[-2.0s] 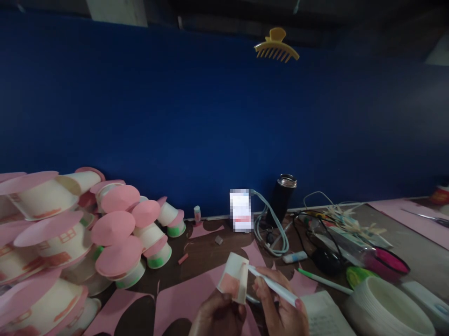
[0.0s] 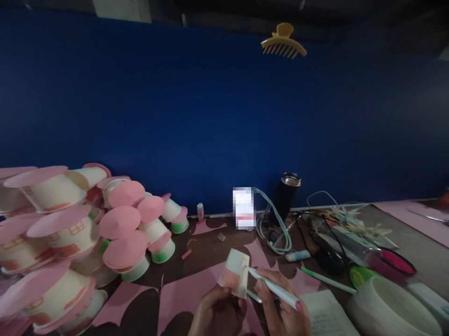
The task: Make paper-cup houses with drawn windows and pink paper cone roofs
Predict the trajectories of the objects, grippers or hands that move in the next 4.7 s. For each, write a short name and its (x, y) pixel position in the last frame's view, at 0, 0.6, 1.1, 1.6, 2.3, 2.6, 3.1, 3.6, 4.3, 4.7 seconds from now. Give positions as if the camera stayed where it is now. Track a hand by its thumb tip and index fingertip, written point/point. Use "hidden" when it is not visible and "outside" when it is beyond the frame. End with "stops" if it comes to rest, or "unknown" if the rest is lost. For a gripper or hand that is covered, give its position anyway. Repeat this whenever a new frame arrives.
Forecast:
white paper cup with pink drawn door: (236, 273) (235, 273) (246, 281) (238, 270) stops
white marker with pink end: (274, 287) (286, 283) (272, 271) (290, 279) (275, 287) (274, 287) (273, 286) (276, 287) (271, 288) (271, 287)
left hand: (233, 289)/(230, 287) (232, 290)/(229, 283) (235, 291)/(241, 286) (238, 279)/(238, 261) (236, 279)/(239, 260) (237, 280)/(240, 261) (239, 281)/(242, 263) (237, 280)/(240, 260) (243, 285)/(247, 274) (241, 285)/(245, 272)
right hand: (262, 286)/(257, 274) (272, 275)/(267, 263) (264, 267)/(259, 258) (275, 273)/(273, 255) (260, 285)/(255, 272) (260, 285)/(255, 272) (259, 284)/(253, 272) (262, 284)/(256, 273) (258, 286)/(253, 275) (258, 285)/(254, 275)

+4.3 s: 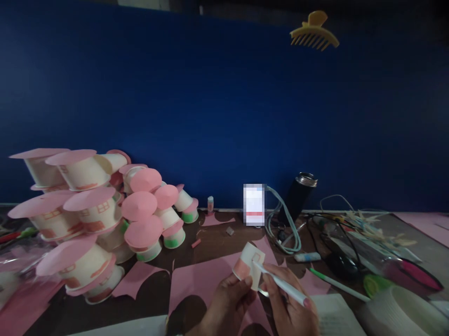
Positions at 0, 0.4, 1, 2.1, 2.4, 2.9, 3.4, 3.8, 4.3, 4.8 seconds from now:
white marker with pink end: (282, 283) (281, 282) (284, 282) (289, 281) (288, 280) (288, 281) (287, 280) (287, 280) (288, 280) (296, 279)
right hand: (269, 280)/(264, 269) (268, 279)/(264, 269) (271, 278)/(264, 268) (274, 277)/(269, 267) (274, 276)/(269, 266) (273, 276)/(269, 266) (274, 276)/(269, 267) (274, 276)/(269, 267) (275, 276)/(269, 267) (281, 273)/(275, 265)

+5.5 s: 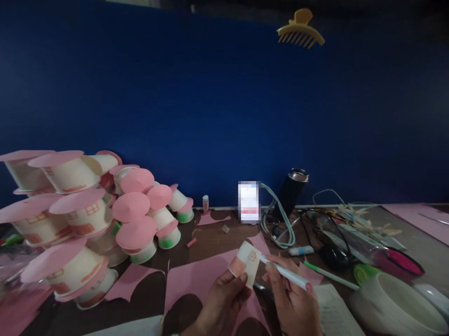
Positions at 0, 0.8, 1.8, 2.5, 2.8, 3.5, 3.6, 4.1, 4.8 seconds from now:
white paper cup with pink drawn door: (246, 263) (245, 264) (245, 263) (254, 269) (256, 270) (241, 262) (242, 262) (243, 262) (245, 265)
white marker with pink end: (285, 272) (282, 274) (296, 265) (279, 263) (280, 263) (286, 258) (295, 262) (289, 278) (284, 275)
left hand: (248, 272)/(250, 264) (247, 272)/(251, 265) (245, 271)/(247, 266) (257, 289)/(260, 284) (237, 270)/(249, 283) (231, 264)/(232, 268) (231, 264)/(233, 266) (235, 266)/(239, 265) (238, 269)/(243, 265)
right hand: (271, 269)/(266, 261) (269, 272)/(263, 263) (286, 254)/(283, 246) (272, 253)/(262, 245) (272, 252)/(262, 245) (278, 252)/(274, 242) (285, 258)/(281, 244) (275, 273)/(269, 260) (272, 272)/(268, 260)

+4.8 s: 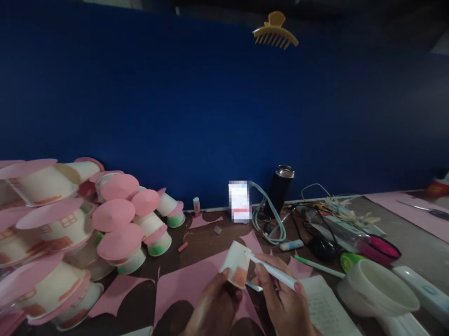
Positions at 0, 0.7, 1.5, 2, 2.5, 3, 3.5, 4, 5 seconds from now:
white marker with pink end: (272, 271) (271, 270) (272, 271) (271, 272) (270, 274) (269, 276) (283, 268) (275, 270) (274, 270)

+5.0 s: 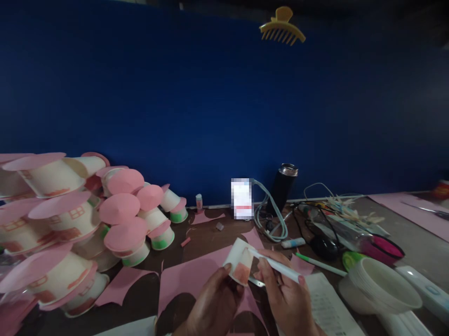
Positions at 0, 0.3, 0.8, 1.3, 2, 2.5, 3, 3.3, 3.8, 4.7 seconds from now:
right hand: (264, 264)/(259, 255) (263, 263)/(259, 254) (264, 264)/(258, 254) (264, 264)/(258, 255) (261, 267)/(256, 257) (261, 269)/(256, 259) (262, 268)/(257, 258) (259, 270)/(253, 259) (257, 270)/(253, 260) (264, 266)/(259, 256)

